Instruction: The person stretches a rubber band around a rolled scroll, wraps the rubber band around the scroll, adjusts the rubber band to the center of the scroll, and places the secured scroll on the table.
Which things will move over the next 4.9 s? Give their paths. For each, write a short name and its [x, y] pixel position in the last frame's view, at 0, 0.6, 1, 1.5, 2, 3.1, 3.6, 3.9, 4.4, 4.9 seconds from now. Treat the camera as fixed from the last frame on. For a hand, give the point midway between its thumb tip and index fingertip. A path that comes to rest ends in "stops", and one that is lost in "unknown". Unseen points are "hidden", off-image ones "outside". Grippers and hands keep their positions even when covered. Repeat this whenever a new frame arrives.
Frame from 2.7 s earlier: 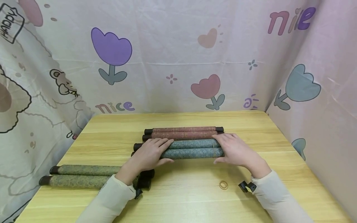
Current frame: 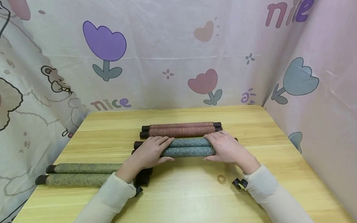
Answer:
tan rubber band: [212, 147] [210, 146] [210, 147] [209, 150] [208, 147] [207, 148] [204, 148] stops

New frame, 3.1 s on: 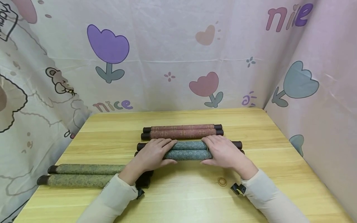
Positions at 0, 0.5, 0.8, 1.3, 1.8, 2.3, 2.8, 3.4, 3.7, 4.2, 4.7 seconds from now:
tan rubber band: [208, 150] [205, 149] [205, 150] [204, 152] [203, 150] [203, 151] [200, 148] [199, 150] stops
right hand: [199, 152] [203, 151] [202, 152] [198, 154] [200, 151] [195, 153] [196, 151] [196, 152] [192, 153] stops

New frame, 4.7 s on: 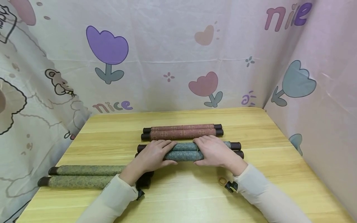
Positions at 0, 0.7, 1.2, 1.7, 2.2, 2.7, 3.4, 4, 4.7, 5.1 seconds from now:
blue rolled scroll: [189, 151] [191, 151] [192, 152] [189, 150] [184, 149] [181, 148] [180, 149] [182, 147] [183, 143] [184, 143]
tan rubber band: [197, 151] [195, 150] [196, 151] [192, 149] [186, 148] [183, 148] [180, 149] [181, 147] [183, 142] [184, 143]
left hand: [173, 154] [175, 154] [175, 154] [173, 153] [168, 151] [164, 151] [161, 152] [163, 149] [167, 144] [168, 145]
right hand: [191, 154] [187, 153] [190, 153] [189, 151] [199, 148] [209, 148] [206, 147] [207, 146] [206, 142] [206, 142]

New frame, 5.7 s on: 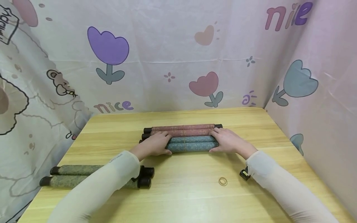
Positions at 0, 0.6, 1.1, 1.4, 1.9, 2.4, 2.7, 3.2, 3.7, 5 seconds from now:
right hand: [207, 144] [207, 144] [212, 144] [212, 144] [212, 143] [216, 142] [216, 148] [217, 156] [216, 174] [217, 179]

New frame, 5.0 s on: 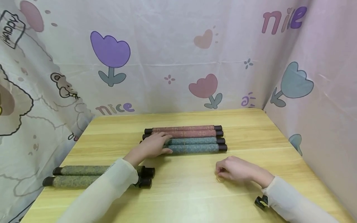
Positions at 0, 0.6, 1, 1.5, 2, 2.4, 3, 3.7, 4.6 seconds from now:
tan rubber band: [219, 178] [207, 158] [197, 150] [190, 145] [186, 142] [186, 142] [188, 143] [188, 142] [193, 140]
left hand: [169, 145] [178, 146] [183, 147] [187, 147] [185, 145] [184, 146] [181, 146] [176, 147] [178, 150]
right hand: [216, 178] [203, 157] [196, 149] [189, 143] [184, 142] [184, 143] [188, 143] [194, 141] [201, 135]

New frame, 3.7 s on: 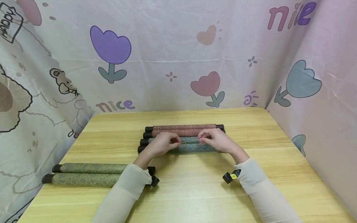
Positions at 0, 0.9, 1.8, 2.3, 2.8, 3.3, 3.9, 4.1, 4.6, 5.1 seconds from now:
tan rubber band: [190, 141] [195, 140] [193, 143] [192, 145] [199, 146] [203, 145] [207, 144] [208, 144] stops
left hand: [177, 146] [179, 150] [181, 151] [177, 152] [168, 158] [152, 160] [132, 169] [126, 173] [115, 179] [117, 177]
right hand: [196, 140] [203, 134] [199, 140] [198, 142] [200, 143] [203, 142] [205, 142] stops

